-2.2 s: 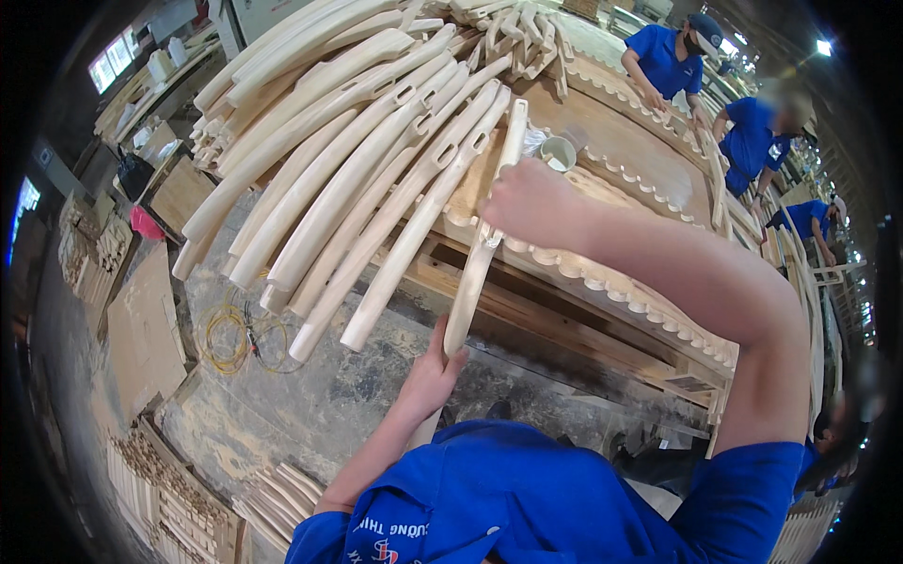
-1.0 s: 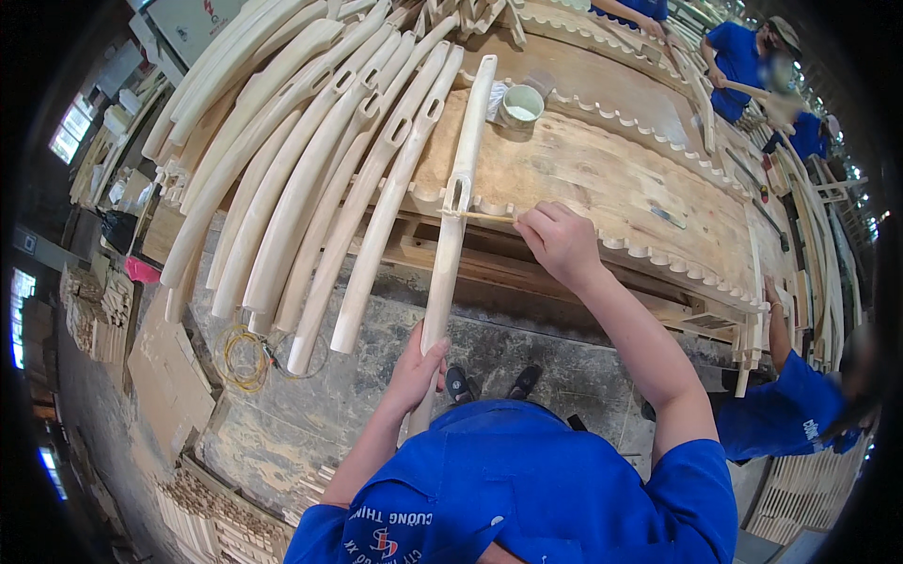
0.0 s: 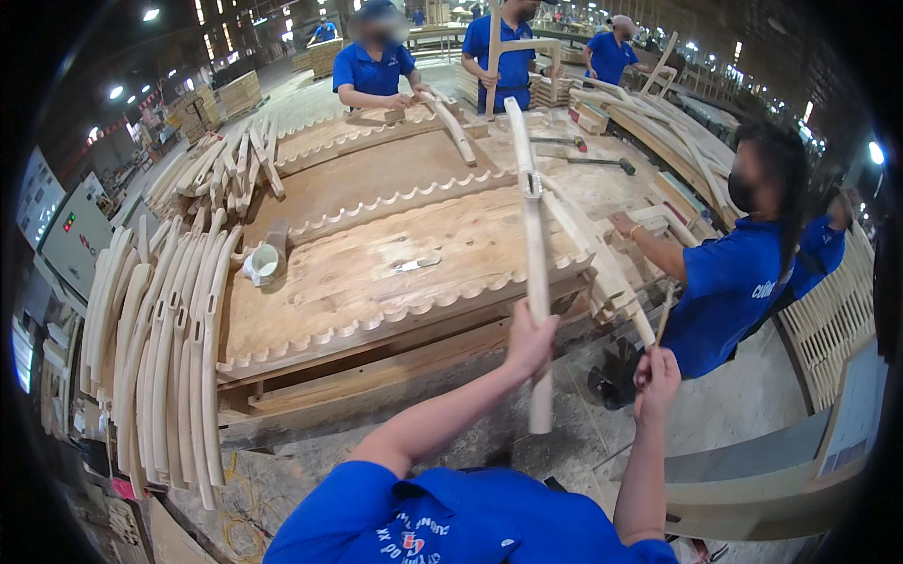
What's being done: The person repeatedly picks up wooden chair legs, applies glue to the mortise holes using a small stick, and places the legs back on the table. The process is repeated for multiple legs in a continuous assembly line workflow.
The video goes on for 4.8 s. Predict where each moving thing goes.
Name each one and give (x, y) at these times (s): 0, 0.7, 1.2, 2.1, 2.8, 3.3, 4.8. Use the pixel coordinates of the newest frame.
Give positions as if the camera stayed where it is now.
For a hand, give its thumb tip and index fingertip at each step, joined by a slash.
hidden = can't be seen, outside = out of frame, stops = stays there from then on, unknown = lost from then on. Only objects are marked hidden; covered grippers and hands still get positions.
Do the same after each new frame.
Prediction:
long curved wooden chair leg: (536, 247) (560, 227) (533, 221) stops
long curved wooden chair leg: (210, 352) (210, 352) (213, 357) (248, 353) (245, 358) (247, 354) (257, 355)
thin wooden glue stick: (663, 319) (665, 323) (402, 295) (267, 268) (265, 271) hidden (287, 262)
left hand: (554, 317)/(536, 304) (578, 275)/(563, 272) (235, 437)/(208, 412) (299, 464)/(285, 444) (302, 459)/(292, 447) (302, 459)/(292, 446) (308, 455)/(297, 448)
right hand: (655, 348)/(646, 350) (662, 353)/(655, 352) (448, 303)/(448, 307) (304, 260)/(308, 258) (299, 263)/(304, 263) (280, 239)/(283, 238) (316, 262)/(322, 259)

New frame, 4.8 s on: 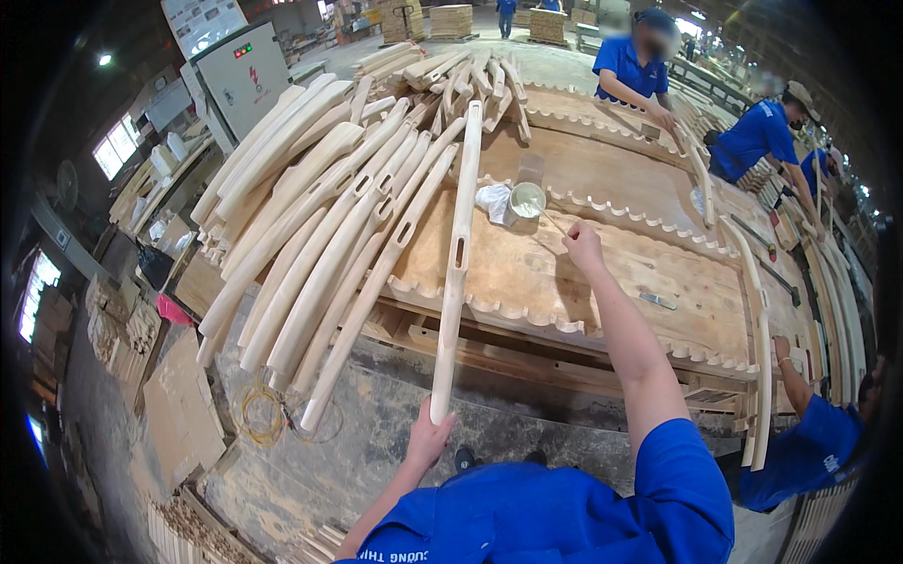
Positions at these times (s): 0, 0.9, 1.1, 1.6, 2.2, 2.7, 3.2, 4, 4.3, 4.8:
long curved wooden chair leg: (454, 289) (461, 286) (452, 289) (443, 294) (452, 293) (451, 284) (458, 311) (457, 307) (453, 308) (397, 313)
thin wooden glue stick: (555, 224) (556, 260) stops
small metal blade with taped handle: (657, 302) (657, 302) (650, 299) (614, 262) (476, 253) hidden hidden hidden hidden hidden
left hand: (454, 415)/(438, 398) (442, 421)/(433, 395) (439, 426)/(431, 401) (456, 429)/(442, 404) (457, 428)/(440, 399) (453, 430)/(433, 401) (461, 413)/(441, 380) (462, 402)/(441, 374) (460, 403)/(440, 376) (362, 392)/(348, 352)
right hand: (562, 234)/(568, 234) (628, 274)/(634, 265) (648, 292)/(654, 283) (618, 271)/(620, 274) (477, 251)/(479, 249) (474, 249)/(478, 246) (502, 215)/(509, 217) (497, 221)/(484, 218) (495, 223)/(484, 221) (542, 218)/(542, 223)

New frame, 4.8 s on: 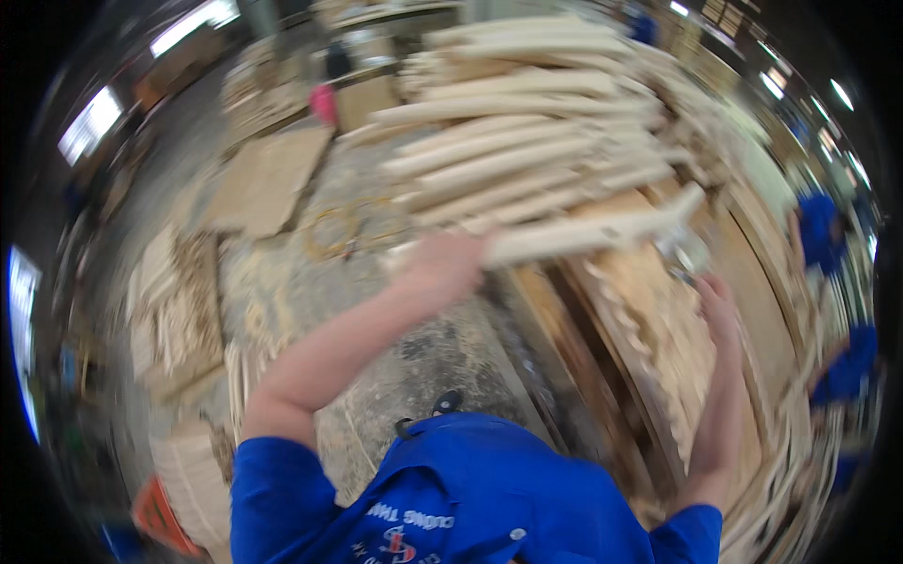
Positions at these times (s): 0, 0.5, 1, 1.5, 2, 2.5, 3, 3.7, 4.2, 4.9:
long curved wooden chair leg: (557, 240) (589, 230) (586, 237) (571, 235) (568, 230) (584, 209) (589, 238) (607, 279) (614, 286) (615, 277)
thin wooden glue stick: (682, 319) (682, 319) (682, 319) (682, 319) (682, 319) (682, 319) (682, 319) (682, 319) (694, 309) (709, 294)
small metal blade with taped handle: hidden (707, 342) (710, 341) (683, 282) (631, 229) (722, 401) (732, 449) (718, 473) stops
left hand: (474, 271)/(491, 233) (464, 256)/(488, 214) (468, 285)/(467, 269) (470, 291)/(481, 329) (468, 298)/(489, 335) (486, 291)/(500, 245) (502, 313)/(512, 267) (541, 341)/(543, 350) (550, 328)/(558, 355) (546, 342)/(546, 348)
right hand: (699, 280)/(696, 284) (711, 349)/(706, 348) (712, 348)/(707, 345) (676, 291)/(672, 288) (625, 233)/(623, 235) (718, 411)/(717, 410) (725, 456)/(720, 456) (677, 324)/(687, 315) (726, 284)/(724, 281) (710, 312)/(710, 314)

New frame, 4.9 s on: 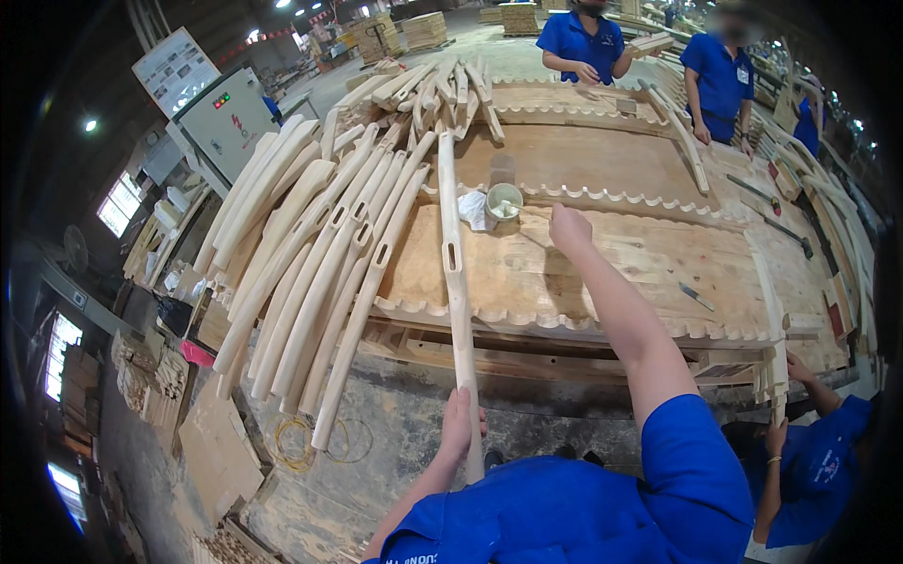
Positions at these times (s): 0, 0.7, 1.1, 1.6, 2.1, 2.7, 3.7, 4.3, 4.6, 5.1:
thin wooden glue stick: (533, 214) (542, 212) (537, 217) (511, 228) (494, 250) (493, 243) (500, 244) (499, 273) (474, 234) (445, 212)
left hand: (463, 389)/(473, 388) (467, 391)/(474, 393) (468, 393)/(473, 399) (468, 391)/(472, 399) (467, 388)/(475, 394) (469, 387)/(478, 392) (470, 387)/(480, 390) (470, 388)/(481, 388) (476, 390)/(480, 392) (484, 391)/(478, 371)
right hand: (553, 220)/(556, 220) (554, 223)/(557, 221) (549, 227)/(552, 228) (529, 235)/(529, 235) (520, 248)/(524, 249) (517, 242)/(519, 240) (518, 248)/(525, 248) (522, 269)/(526, 269) (504, 220)/(502, 218) (460, 224)/(462, 221)

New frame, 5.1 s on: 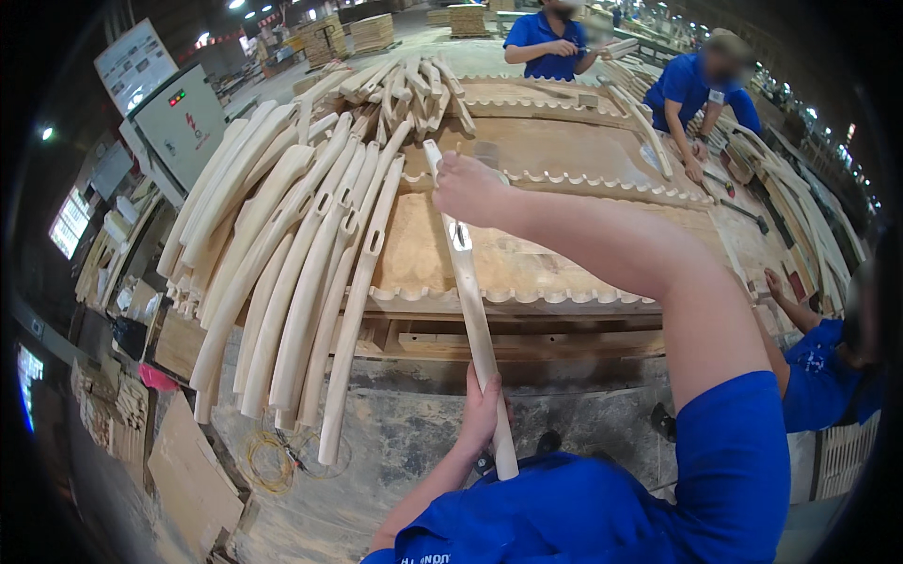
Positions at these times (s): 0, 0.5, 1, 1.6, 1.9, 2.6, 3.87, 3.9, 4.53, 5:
long curved wooden chair leg: (468, 285) (463, 287) (460, 284) (466, 287) (449, 279) (731, 251) (739, 256) stops
shorter wooden leg with end mortise: (247, 216) (247, 216) (247, 216) (247, 216) (247, 216) (247, 216) (247, 216) (231, 221) (263, 203) (392, 268)
thin wooden glue stick: (457, 190) (463, 210) (488, 219) (503, 242) (569, 277) (805, 396) (655, 310) (649, 310) (590, 290) (545, 186)
left hand: (496, 375)/(481, 359) (488, 379)/(482, 364) (479, 376)/(481, 377) (482, 378)/(483, 381) (494, 393)/(479, 375) (740, 321)/(729, 317) (225, 283)/(196, 286) (198, 287)/(173, 294) (237, 252)/(213, 246) (380, 343)/(421, 362)
right hand: (459, 206)/(462, 204) (476, 195)/(474, 192) (508, 223)/(508, 222) (526, 244)/(526, 242) (596, 295)/(591, 295) (799, 423)/(796, 419) (677, 331)/(671, 332) (669, 331)/(663, 332) (622, 309)/(619, 311) (568, 195)/(567, 195)

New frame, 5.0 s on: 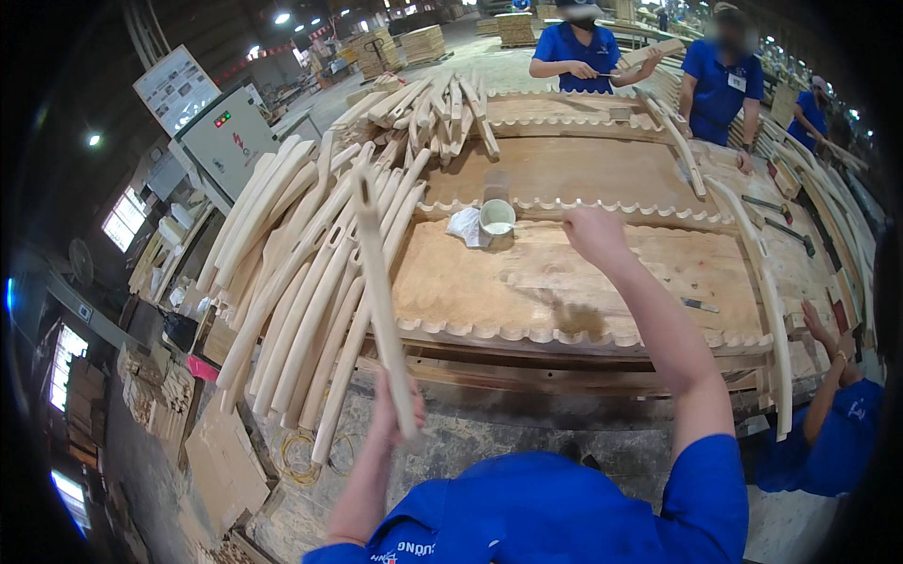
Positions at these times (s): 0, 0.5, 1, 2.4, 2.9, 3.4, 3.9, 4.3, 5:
shorter wooden leg with end mortise: (381, 303) (473, 355) (480, 362) (485, 353) stops
thin wooden glue stick: (547, 217) (512, 225) (525, 227) (520, 234) (511, 234) (510, 239) (513, 233) (513, 256) (516, 233)
left hand: (374, 366)/(412, 387) (464, 407)/(489, 426) (488, 429)/(497, 425) (496, 403)/(497, 406) stops
right hand: (572, 226)/(572, 226) (532, 212)/(531, 211) (542, 231)/(543, 233) (535, 235)/(539, 234) (526, 234)/(532, 233) (524, 242)/(528, 239) (526, 237)/(530, 235) (529, 257)/(535, 255) (530, 238)/(535, 237)

